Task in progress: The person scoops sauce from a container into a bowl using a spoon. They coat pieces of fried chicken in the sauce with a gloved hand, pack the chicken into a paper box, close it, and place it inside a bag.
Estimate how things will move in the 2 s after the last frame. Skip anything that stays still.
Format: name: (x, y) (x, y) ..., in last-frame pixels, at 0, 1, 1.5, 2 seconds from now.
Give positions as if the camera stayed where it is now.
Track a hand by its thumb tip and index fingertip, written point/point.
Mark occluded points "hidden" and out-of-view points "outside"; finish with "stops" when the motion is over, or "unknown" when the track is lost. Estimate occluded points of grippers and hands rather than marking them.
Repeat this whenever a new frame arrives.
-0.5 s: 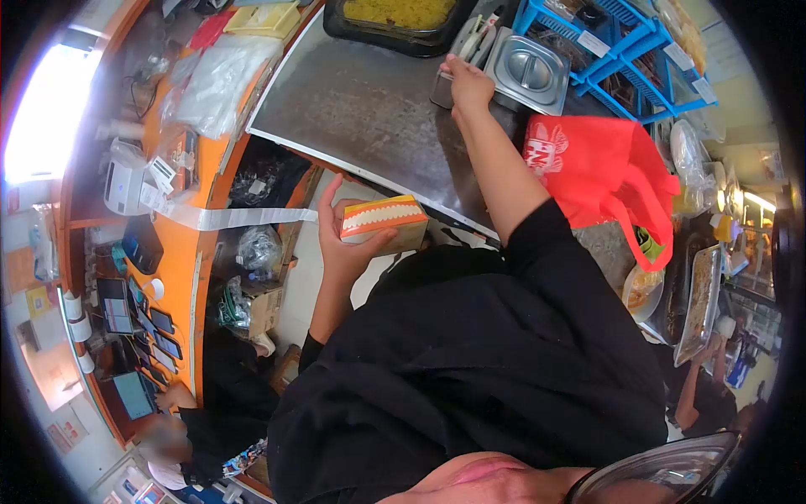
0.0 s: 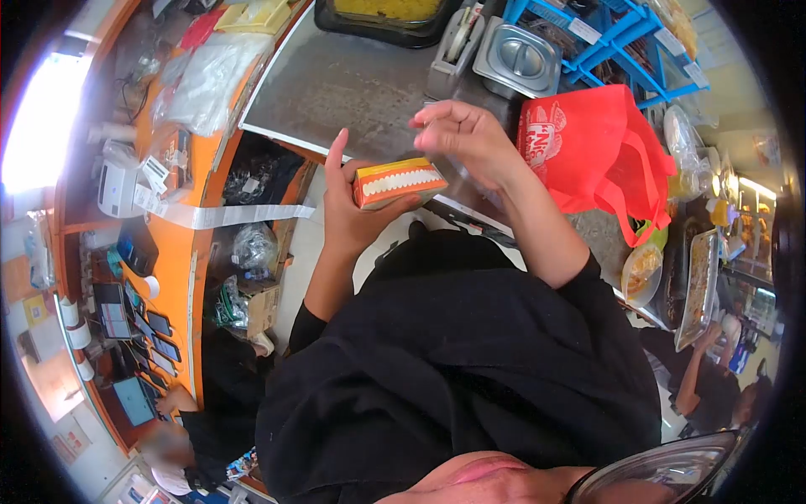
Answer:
orange and white paper box: (398, 183) (715, 210) (582, 168) hidden
red tote bag: (592, 154) (601, 157) (610, 180) (611, 193)
left hand: (415, 201)/(345, 134) (601, 225)/(616, 213) (612, 223)/(610, 204) (619, 221)/(620, 199)
right hand: (428, 140)/(422, 120) (723, 244)/(725, 195) (598, 186)/(592, 155) (547, 185)/(547, 167)

